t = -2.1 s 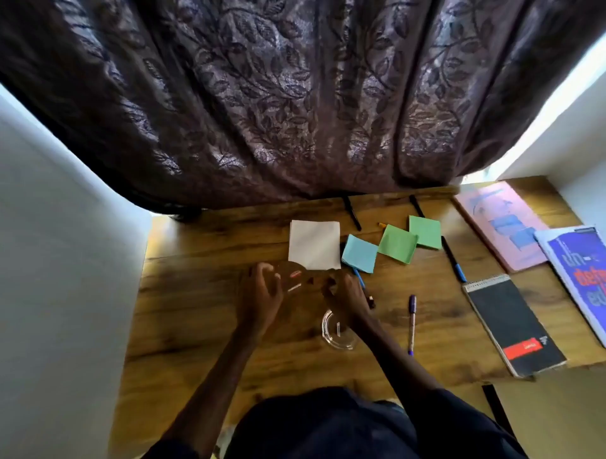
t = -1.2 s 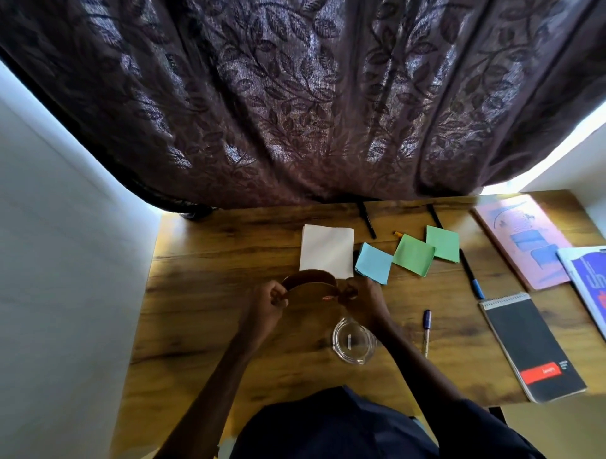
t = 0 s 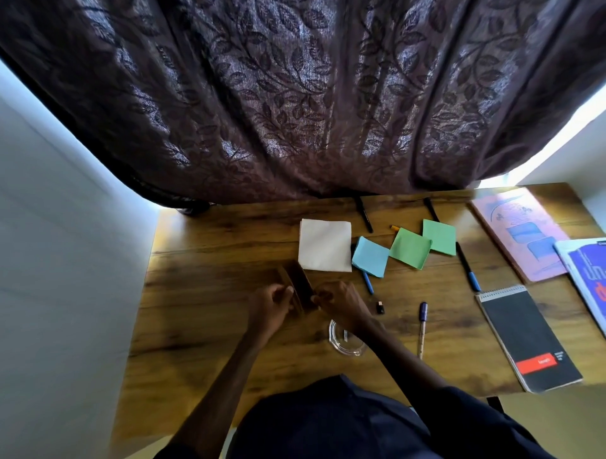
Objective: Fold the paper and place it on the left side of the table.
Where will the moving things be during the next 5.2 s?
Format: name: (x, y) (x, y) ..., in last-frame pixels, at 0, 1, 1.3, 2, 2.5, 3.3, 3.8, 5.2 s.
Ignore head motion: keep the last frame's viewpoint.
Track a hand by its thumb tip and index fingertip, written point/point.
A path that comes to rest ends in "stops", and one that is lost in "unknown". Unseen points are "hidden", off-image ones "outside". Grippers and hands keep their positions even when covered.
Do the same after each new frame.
brown napkin holder: (297, 289) (315, 285) (316, 292) stops
white paper napkin: (325, 245) (325, 245) (325, 245) (327, 244) (327, 244) (318, 218) (318, 247) (323, 243)
left hand: (292, 288)/(290, 291) (308, 300)/(309, 300) (297, 287)/(300, 287) (310, 264)/(313, 251) (309, 264)/(312, 249) (297, 232)/(296, 221) (294, 248)/(293, 248) (321, 261)/(321, 259)
right hand: (314, 297)/(316, 300) (334, 278)/(328, 269) (337, 274)/(334, 264) (337, 234)/(352, 219) (342, 232)/(345, 220) (341, 212)/(342, 195) (355, 234)/(354, 228) (325, 267)/(325, 257)

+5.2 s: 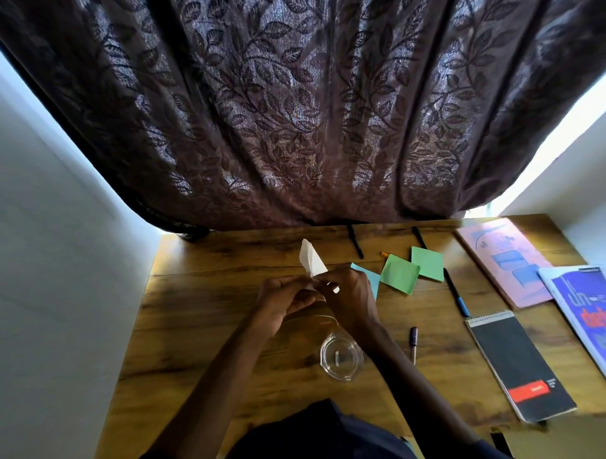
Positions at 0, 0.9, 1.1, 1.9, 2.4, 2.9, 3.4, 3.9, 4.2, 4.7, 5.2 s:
brown napkin holder: (314, 314) (314, 314) (314, 314) (314, 314) (314, 314) (314, 314) (298, 306) (307, 302) (295, 296) (199, 266) (178, 263)
white paper napkin: (313, 264) (323, 288) (317, 285) (300, 306) (300, 311) (308, 308) (302, 294) (298, 296) (283, 293) (186, 267) (167, 264)
left hand: (311, 281)/(311, 280) (315, 282)/(307, 268) (314, 278)/(309, 269) (289, 292)/(291, 289) (287, 296)/(289, 291) (286, 298)/(288, 292) (280, 307)/(276, 297) (311, 319)/(283, 302) (299, 306)/(274, 303) (198, 273)/(173, 277) (180, 268)/(154, 278)
right hand: (314, 286)/(315, 278) (325, 271)/(321, 268) (321, 274)/(318, 266) (316, 293)/(314, 290) (319, 310)/(315, 301) (311, 321)/(322, 282) (305, 313)/(317, 289) (308, 306)/(309, 304) (306, 292)/(303, 306) (242, 280)/(245, 290) (240, 282)/(243, 288)

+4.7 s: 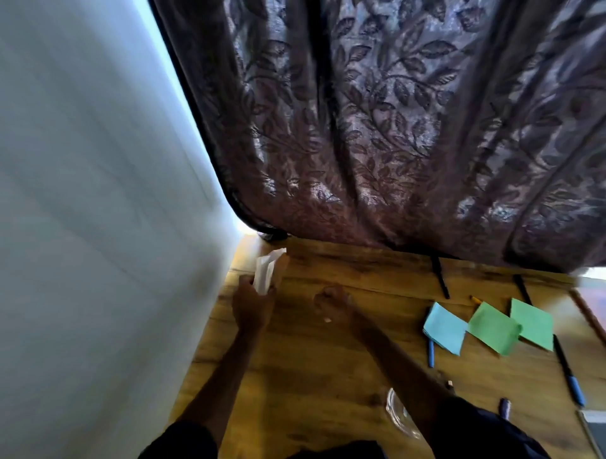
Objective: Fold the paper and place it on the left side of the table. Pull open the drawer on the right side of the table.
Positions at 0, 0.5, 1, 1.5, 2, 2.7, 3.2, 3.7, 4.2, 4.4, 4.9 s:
brown napkin holder: (277, 272) (257, 261) (257, 265) (255, 271) stops
white paper napkin: (265, 270) (246, 260) (244, 262) (243, 280) stops
left hand: (279, 280)/(255, 278) (260, 270)/(236, 273) (266, 278)/(232, 270) (330, 325)/(312, 298) (396, 377)/(397, 362) outside outside outside outside outside outside
right hand: (318, 296)/(319, 307) (314, 297)/(316, 303) (324, 305)/(324, 307) (381, 347)/(381, 355) (440, 411)/(438, 414) outside outside outside outside outside outside

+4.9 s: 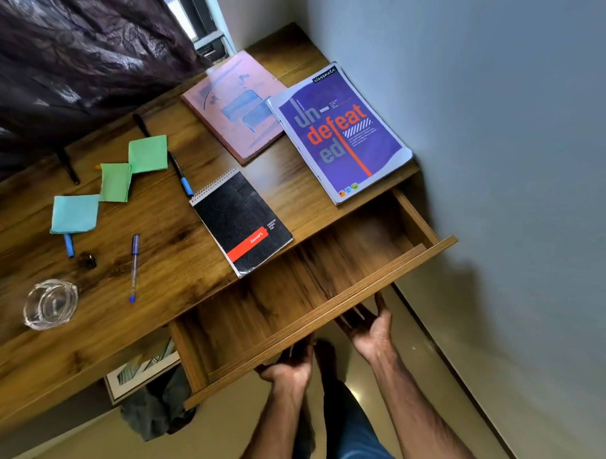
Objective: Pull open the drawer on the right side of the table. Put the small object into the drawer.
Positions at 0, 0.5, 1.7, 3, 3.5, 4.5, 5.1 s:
wooden desk drawer: (308, 289) (309, 284) (335, 341) (355, 322) stops
small black USB drive: (89, 260) (89, 260) (89, 260) (89, 260) (89, 260) (97, 263) (189, 340)
left hand: (255, 351)/(286, 346) (281, 326)/(279, 315) outside (11, 442)/(27, 429) outside (45, 276)/(47, 259) (138, 345)/(154, 337)
right hand: (375, 291)/(355, 296) (290, 312)/(299, 299) outside (48, 456)/outside (42, 358)/(37, 361) (80, 268)/(92, 268) (176, 349)/(182, 351)

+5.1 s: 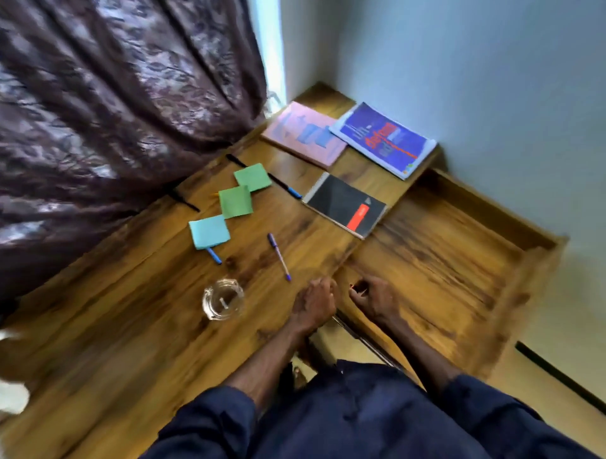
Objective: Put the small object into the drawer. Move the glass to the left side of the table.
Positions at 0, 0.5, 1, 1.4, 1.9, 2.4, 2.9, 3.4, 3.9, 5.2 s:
small black USB drive: (353, 287) (367, 296) (354, 285) (352, 287) stops
clear glass ashtray: (223, 299) (223, 299) (223, 299) (223, 299) (223, 299) (223, 299) (225, 299) (179, 312) (85, 354) (55, 403)
left hand: (330, 292)/(334, 286) (346, 301)/(344, 293) (352, 292)/(350, 285) (348, 296)/(347, 290) (348, 288)/(352, 282) (235, 300)/(240, 295) (212, 305)/(203, 309) (160, 325)/(160, 328) (67, 376)/(69, 379) (35, 404)/(18, 419)
right hand: (351, 292)/(355, 292) (365, 300)/(368, 302) (353, 288)/(356, 288) (354, 290)/(356, 292) (356, 273)/(361, 270) (265, 282)/(267, 281) (237, 290)/(247, 299) (200, 291)/(205, 310) (119, 318)/(121, 331) (109, 338)/(113, 349)

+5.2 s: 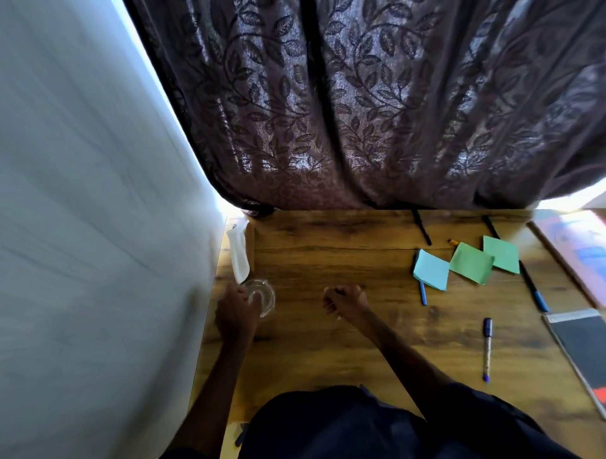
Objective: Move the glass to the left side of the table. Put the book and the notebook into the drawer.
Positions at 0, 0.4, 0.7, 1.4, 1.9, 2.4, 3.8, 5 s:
pink book: (575, 251) (575, 251) (575, 251) (575, 251) (575, 251) (575, 251) (582, 255) (582, 236)
left hand: (260, 293)/(247, 293) (313, 282)/(306, 280) (358, 309)/(354, 307) (487, 376)/(486, 375) (534, 421)/(530, 416) (575, 420)/(572, 414) (583, 244)/(548, 213) (579, 204)/(584, 201)
right hand: (325, 291)/(323, 302) (360, 288)/(355, 296) (401, 309)/(391, 319) (519, 392)/(510, 392) (573, 432)/(563, 431) outside (591, 293)/outside outside

